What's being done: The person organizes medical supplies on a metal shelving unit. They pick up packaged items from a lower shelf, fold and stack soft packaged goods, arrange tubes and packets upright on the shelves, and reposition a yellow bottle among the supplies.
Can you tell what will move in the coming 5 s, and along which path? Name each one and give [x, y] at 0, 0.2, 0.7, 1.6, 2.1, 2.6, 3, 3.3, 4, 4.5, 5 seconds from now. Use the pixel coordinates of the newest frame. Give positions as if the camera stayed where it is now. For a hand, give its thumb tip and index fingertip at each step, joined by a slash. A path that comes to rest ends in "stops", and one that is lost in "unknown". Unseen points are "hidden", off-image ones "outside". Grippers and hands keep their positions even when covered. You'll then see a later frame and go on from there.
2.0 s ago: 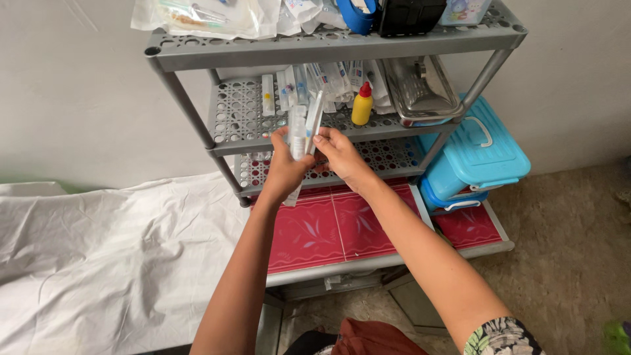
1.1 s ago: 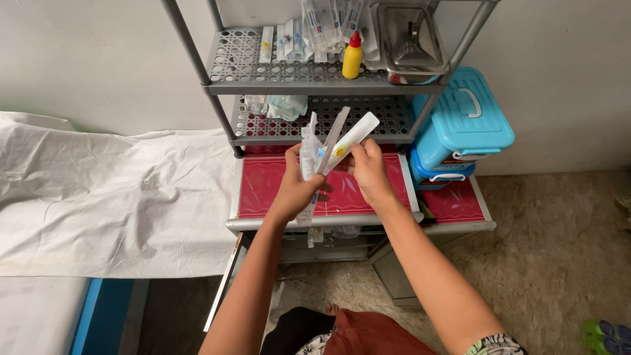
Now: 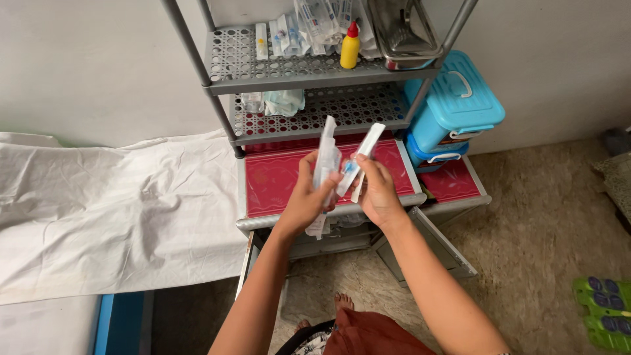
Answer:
bunch of syringe packets: [324, 170] [318, 173] [330, 174] [338, 174] [327, 171] [312, 166] [314, 164] [308, 159] [303, 165] [315, 160] [321, 160]
yellow cannula packet: [365, 170] [372, 159] [356, 179] hidden hidden hidden hidden hidden hidden hidden hidden
blue cannula packet: [360, 160] [364, 173] [350, 179] hidden hidden hidden hidden hidden hidden hidden hidden
left hand: [334, 176]/[325, 159] [307, 156]/[322, 165] [332, 173]/[331, 160] [322, 178]/[335, 172] [306, 171]/[331, 171] [313, 159]/[311, 154] [310, 162]/[313, 156] [313, 162]/[297, 154] [297, 166]/[303, 159] [312, 163]/[313, 153] [312, 161]/[328, 161]
right hand: [361, 156]/[352, 157] [363, 170]/[352, 167] [334, 194]/[340, 179] [339, 191]/[338, 186] [324, 186]/[323, 179] [318, 166]/[328, 163] [322, 170]/[327, 170] [323, 168]/[325, 167] [317, 173]/[314, 164] [321, 169]/[316, 161] [319, 170]/[314, 169]

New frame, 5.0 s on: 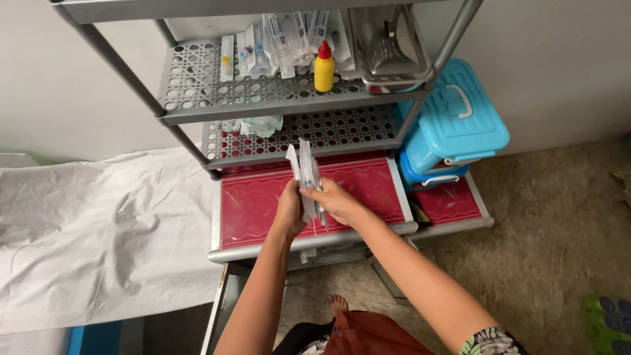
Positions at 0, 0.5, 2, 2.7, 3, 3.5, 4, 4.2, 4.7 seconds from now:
bunch of syringe packets: [307, 177] [309, 148] [280, 143] [279, 141] [279, 137] [305, 127] stops
bunch of cannula packets: [250, 53] [250, 53] [250, 53] [250, 53] [250, 53] [253, 67] [257, 75] [242, 67] [195, 42]
left hand: [296, 179]/[314, 179] [291, 160]/[297, 159] [266, 160]/[266, 154] [236, 97]/[228, 88] [248, 59]/[213, 55] [260, 58]/[237, 47] [262, 67]/[236, 47] [239, 61]/[224, 40] [214, 52]/[180, 46]
right hand: [304, 190]/[299, 188] [303, 155]/[305, 158] [282, 148]/[299, 120] [286, 165]/[305, 136] [282, 172]/[295, 128] [293, 153]/[313, 131] [312, 162]/[320, 142] [310, 167]/[316, 148] [304, 164]/[307, 153]

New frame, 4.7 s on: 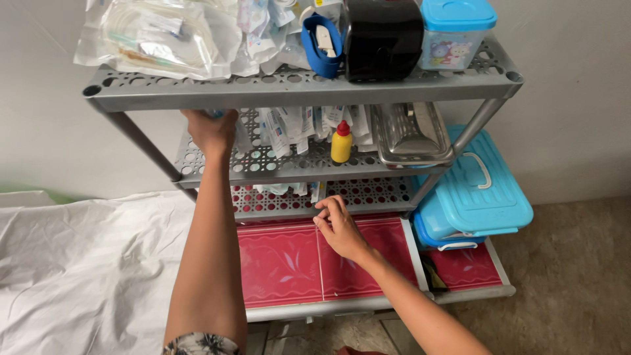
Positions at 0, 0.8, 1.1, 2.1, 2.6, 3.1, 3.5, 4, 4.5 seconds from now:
bunch of cannula packets: [219, 115] [270, 184] [271, 208] [314, 254] [355, 263] [410, 272] [407, 271] [359, 249] [314, 248]
yellow cannula packet: hidden hidden [282, 200] [326, 246] [382, 257] [423, 268] [417, 265] [380, 246] [347, 250]
blue cannula packet: hidden hidden [301, 203] [354, 237] [407, 259] [447, 268] [441, 265] [395, 244] [364, 245]
left hand: [235, 109]/[204, 103] [280, 179]/[275, 171] [277, 202]/[277, 193] [315, 241]/[322, 228] [357, 250]/[360, 237] [405, 274]/[402, 250] [400, 264]/[401, 246] [352, 248]/[357, 238] [323, 252]/[318, 235]
right hand: [316, 219]/[319, 207] [283, 194]/[289, 194] [291, 210]/[294, 207] [322, 254]/[332, 232] [381, 268]/[384, 255] [415, 277]/[424, 265] [411, 271]/[414, 262] [369, 258]/[373, 245] [334, 259]/[343, 247]

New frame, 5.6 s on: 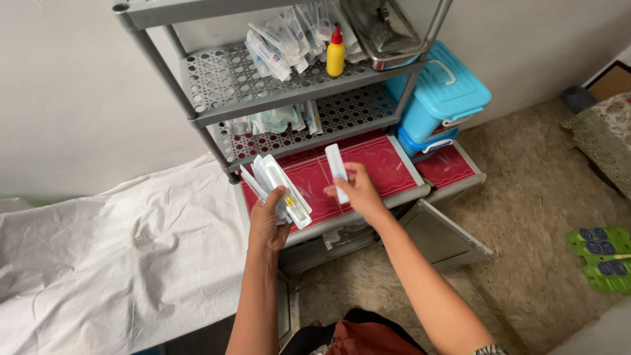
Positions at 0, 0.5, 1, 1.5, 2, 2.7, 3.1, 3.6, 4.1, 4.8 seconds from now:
bunch of cannula packets: [273, 188] [260, 146] [241, 124] [234, 130] [241, 128] [261, 138] [266, 147] [266, 167] [269, 171] [263, 161]
yellow cannula packet: [287, 193] [276, 152] [258, 128] [251, 133] [258, 131] [278, 144] [285, 148] [278, 155] [309, 141] hidden
blue cannula packet: [337, 173] [319, 132] [307, 139] hidden hidden [309, 113] stops
left hand: [280, 188]/[282, 184] [271, 148]/[271, 142] [253, 122]/[250, 119] [244, 127]/[241, 125] [253, 126]/[247, 123] [275, 140]/[267, 139] [279, 149]/[271, 149] [274, 155]/[285, 154] [266, 154]/[270, 155] [260, 146]/[264, 147]
right hand: [337, 177]/[340, 166] [316, 134]/[320, 129] [307, 136]/[305, 113] [298, 147]/[299, 111] [306, 122]/[303, 114] [298, 139]/[286, 144] [290, 161]/[287, 150] [289, 172]/[292, 162] [316, 149]/[319, 145] [305, 105]/[305, 97]

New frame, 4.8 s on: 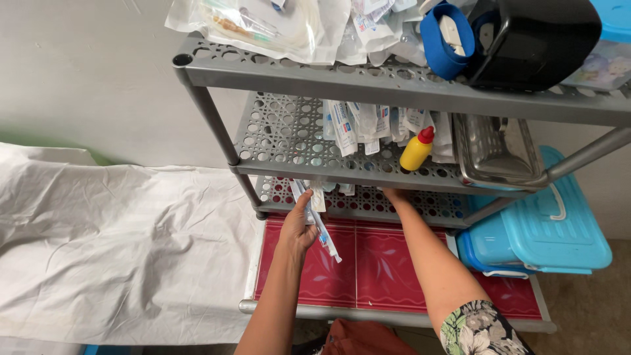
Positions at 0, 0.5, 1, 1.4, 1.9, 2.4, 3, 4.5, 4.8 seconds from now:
bunch of cannula packets: [308, 203] [311, 205] [305, 211] [298, 221] [318, 230] [329, 217] [326, 212] [313, 212] [324, 215]
blue cannula packet: [324, 237] [331, 238] [326, 245] [341, 267] [395, 225] [395, 192] hidden hidden hidden
off-white cannula packet: [317, 197] [323, 198] [319, 203] [312, 218] [332, 230] [345, 222] [343, 217] hidden hidden
left hand: [310, 188]/[314, 187] [316, 189]/[320, 189] [313, 203]/[317, 200] [306, 219]/[310, 216] [325, 228]/[330, 229] [339, 223]/[341, 218] [338, 215]/[338, 212] [313, 206]/[321, 215] [322, 211]/[331, 214]
right hand: [374, 159]/[378, 151] [354, 210]/[348, 207] [323, 267]/[326, 249] [347, 285]/[345, 267] [399, 224]/[402, 217] [393, 167]/[398, 166] [384, 160]/[388, 157] [378, 160]/[383, 157] [390, 162]/[392, 159]

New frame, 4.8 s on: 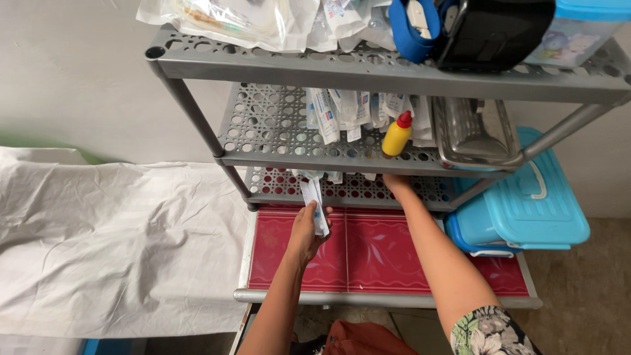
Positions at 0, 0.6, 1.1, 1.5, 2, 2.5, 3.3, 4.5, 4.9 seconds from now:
bunch of cannula packets: [314, 205] [326, 205] [323, 205] [319, 202] [320, 202] [339, 198] [324, 197] [363, 178] hidden
blue cannula packet: [318, 212] [336, 214] [371, 189] [371, 178] [372, 177] hidden hidden hidden hidden
left hand: [312, 201]/[322, 204] [330, 202]/[344, 206] [327, 200]/[336, 203] [327, 207]/[324, 203] [329, 205]/[335, 204] [341, 203]/[350, 209] [325, 206]/[325, 201] [334, 207]/[332, 207] [309, 212]/[307, 210]
right hand: [378, 150]/[381, 148] [333, 228]/[337, 217] [369, 195]/[369, 197] [367, 156]/[367, 152] [375, 159]/[378, 155] [345, 221]/[344, 214] [356, 150]/[362, 148] [357, 167]/[359, 171] [351, 158]/[371, 152]

